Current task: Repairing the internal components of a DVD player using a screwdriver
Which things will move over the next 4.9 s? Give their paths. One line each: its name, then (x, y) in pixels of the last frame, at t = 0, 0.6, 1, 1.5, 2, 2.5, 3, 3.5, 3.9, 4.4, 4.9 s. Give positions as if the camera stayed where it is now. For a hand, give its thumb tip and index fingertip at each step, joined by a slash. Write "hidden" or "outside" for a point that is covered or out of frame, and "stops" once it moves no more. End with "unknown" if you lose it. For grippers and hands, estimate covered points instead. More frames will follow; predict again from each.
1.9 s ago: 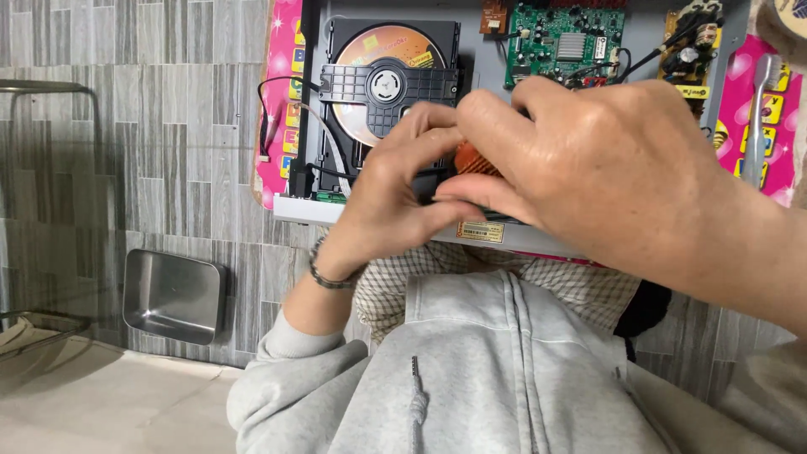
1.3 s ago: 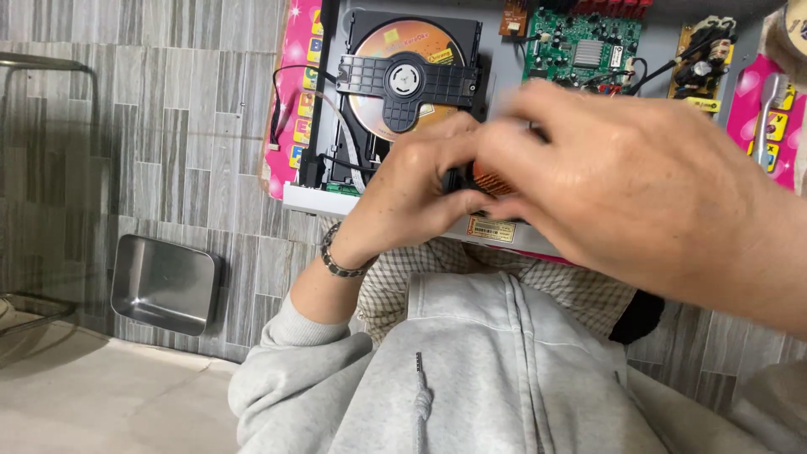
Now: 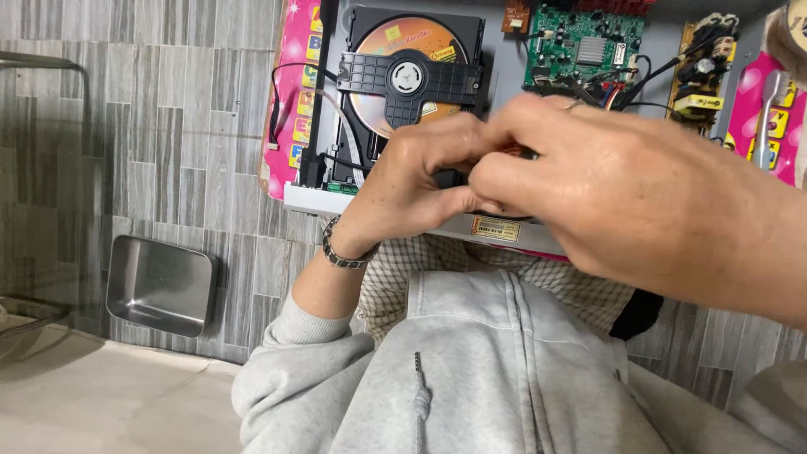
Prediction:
orange and black screwdriver: (485, 174) (500, 175) (517, 177) (528, 187) (556, 190) (521, 182) (517, 162) (503, 176) (509, 171) (564, 179) outside
left hand: (501, 204)/(500, 163) (443, 170)/(454, 135) (422, 173)/(425, 153) (422, 172)/(425, 152) (423, 172)/(427, 150) (425, 171)/(429, 149) (423, 172)/(432, 145) (423, 168)/(434, 147) (424, 167)/(434, 146) (421, 168)/(433, 148) (789, 52)/outside
right hand: (533, 197)/(503, 181) (539, 201)/(553, 174) (540, 195)/(572, 174) (560, 216)/(566, 196) (569, 217)/(582, 175) (534, 210)/(560, 171) (532, 191)/(534, 173) (504, 191)/(535, 146) (524, 193)/(553, 157) (599, 211)/(593, 162) outside

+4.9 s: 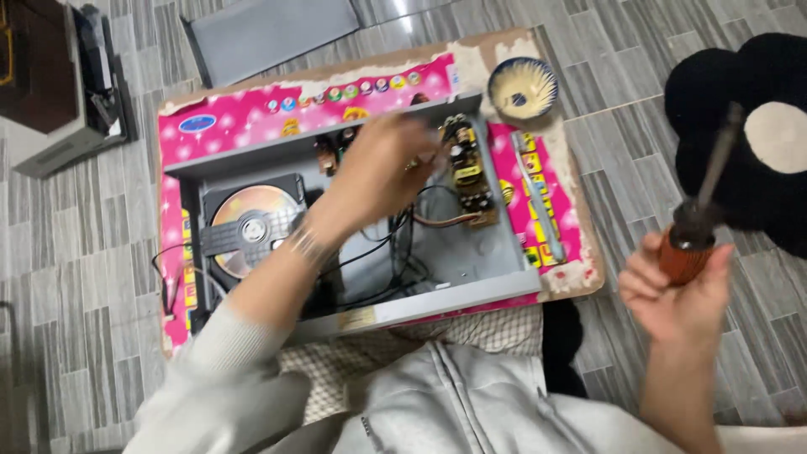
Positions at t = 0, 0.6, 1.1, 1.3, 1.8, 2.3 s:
orange and black screwdriver: (691, 230) (675, 257) (597, 253) (546, 268) (492, 279) (489, 280)
small metal screw: hidden hidden hidden (431, 201) (345, 250) (339, 256)
left hand: (430, 165)/(442, 158) (510, 79)/(508, 88) (501, 155)/(502, 156) (408, 204)/(420, 197) (329, 248)/(345, 243) (325, 255)/(337, 244)
right hand: (722, 246)/(672, 227) (704, 278)/(653, 259) (619, 285)/(613, 248) (568, 300)/(573, 258) (511, 313)/(526, 266) (508, 313)/(520, 268)

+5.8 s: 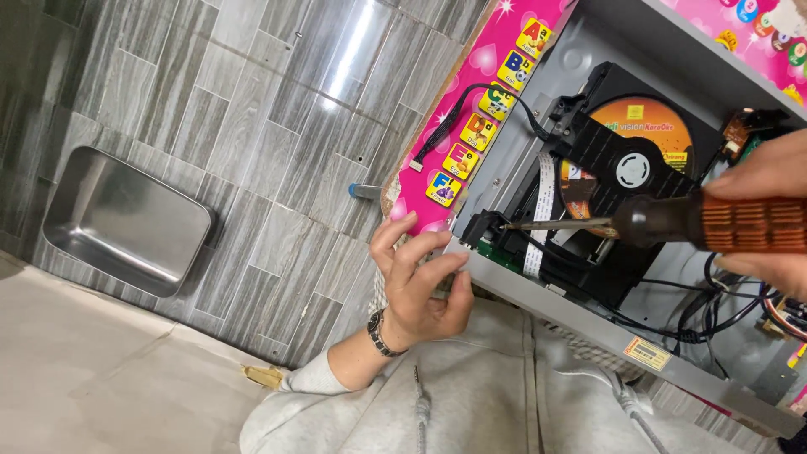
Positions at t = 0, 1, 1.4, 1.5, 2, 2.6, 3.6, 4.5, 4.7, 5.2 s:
orange and black screwdriver: (668, 221) (546, 246) (535, 253) (531, 256) (510, 256) (482, 256) (482, 219) (475, 238) (503, 212) (520, 181)
left hand: (461, 270)/(463, 258) (465, 276)/(464, 263) (465, 274)/(463, 259) (466, 273)/(464, 260) (465, 254)/(465, 235) (507, 217)/(489, 184) (496, 203)/(499, 190) (490, 223)/(510, 176) (480, 227)/(510, 169) (499, 211)/(514, 149)
right hand: (718, 258)/(719, 183) (590, 288)/(557, 250) (581, 315)/(539, 266) (577, 318)/(534, 273) (570, 305)/(530, 280) (524, 276)/(490, 254) (526, 243)/(491, 221) (512, 278)/(448, 236) (509, 276)/(434, 240) (496, 239)/(471, 193)

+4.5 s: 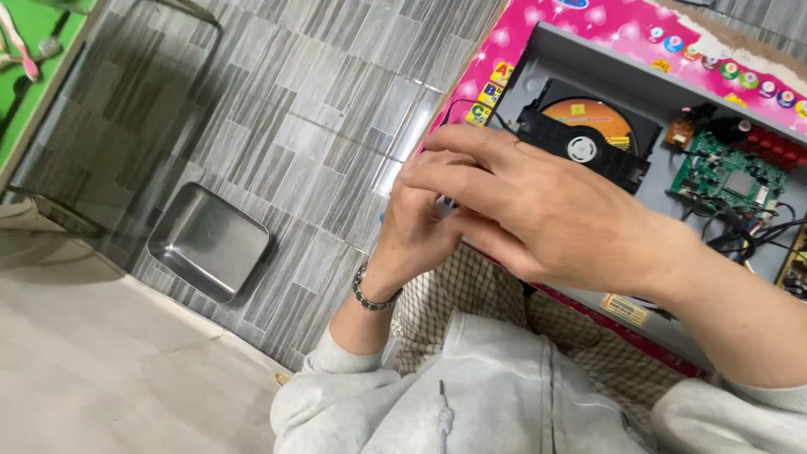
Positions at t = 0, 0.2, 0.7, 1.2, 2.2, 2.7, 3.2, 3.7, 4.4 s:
orange and black screwdriver: (449, 202) (467, 182) (477, 160) (465, 155) (459, 163) (454, 156) (452, 154) (459, 146) (463, 142)
left hand: (472, 208)/(479, 166) (465, 212)/(479, 161) (477, 196)/(480, 147) (482, 187)/(476, 133) (476, 186)/(482, 144) (467, 182)/(468, 137) (464, 182)/(467, 141) (472, 182)/(467, 133) (478, 182)/(480, 152)
right hand: (470, 222)/(412, 171) (465, 216)/(402, 173) (454, 190)/(429, 150) (463, 200)/(412, 134) (464, 175)/(431, 83) (448, 178)/(424, 114) (453, 175)/(406, 122) (449, 191)/(407, 138) (442, 167)/(407, 119)

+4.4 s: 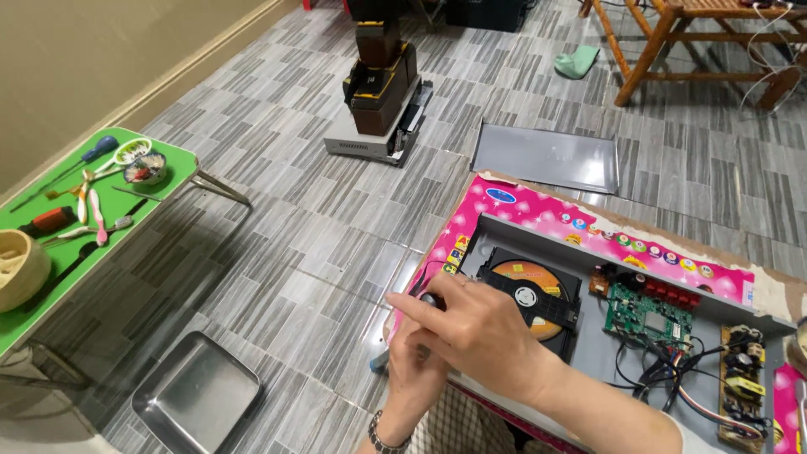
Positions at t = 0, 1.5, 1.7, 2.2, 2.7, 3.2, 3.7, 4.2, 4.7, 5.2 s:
orange and black screwdriver: (429, 310) (433, 313) (430, 323) (436, 338) (438, 318) (436, 317) (438, 329) (444, 317) (439, 336) (438, 319)
left hand: (443, 342)/(443, 317) (448, 353)/(445, 328) (442, 348)/(441, 318) (447, 348)/(449, 307) (448, 336)/(450, 313) (451, 331)/(446, 294) (453, 336)/(448, 309) (460, 339)/(457, 324) (454, 337)/(451, 329) (452, 342)/(452, 321)
right hand: (414, 328)/(391, 296) (429, 336)/(392, 304) (436, 341)/(392, 306) (430, 335)/(402, 299) (453, 324)/(415, 301) (444, 332)/(406, 281) (445, 335)/(405, 303) (442, 322)/(418, 281) (446, 330)/(413, 298) (448, 322)/(422, 279)

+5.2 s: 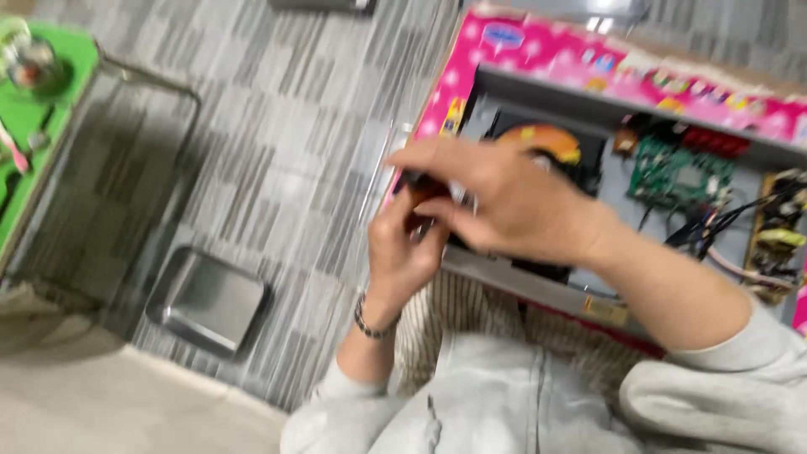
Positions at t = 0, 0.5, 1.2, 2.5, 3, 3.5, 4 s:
orange and black screwdriver: (424, 202) (447, 226) hidden (479, 203) (468, 221) (458, 230) (491, 202)
left hand: (444, 223)/(443, 199) (467, 234)/(451, 211) (465, 237)/(474, 188) (467, 235)/(482, 202) (484, 243)/(473, 224) (477, 241)/(489, 204) (448, 250)/(440, 215)
right hand: (433, 207)/(392, 155) (436, 237)/(401, 193) (477, 250)/(442, 205) (475, 231)/(448, 169) (477, 233)/(442, 182) (489, 232)/(449, 204) (494, 247)/(468, 221)

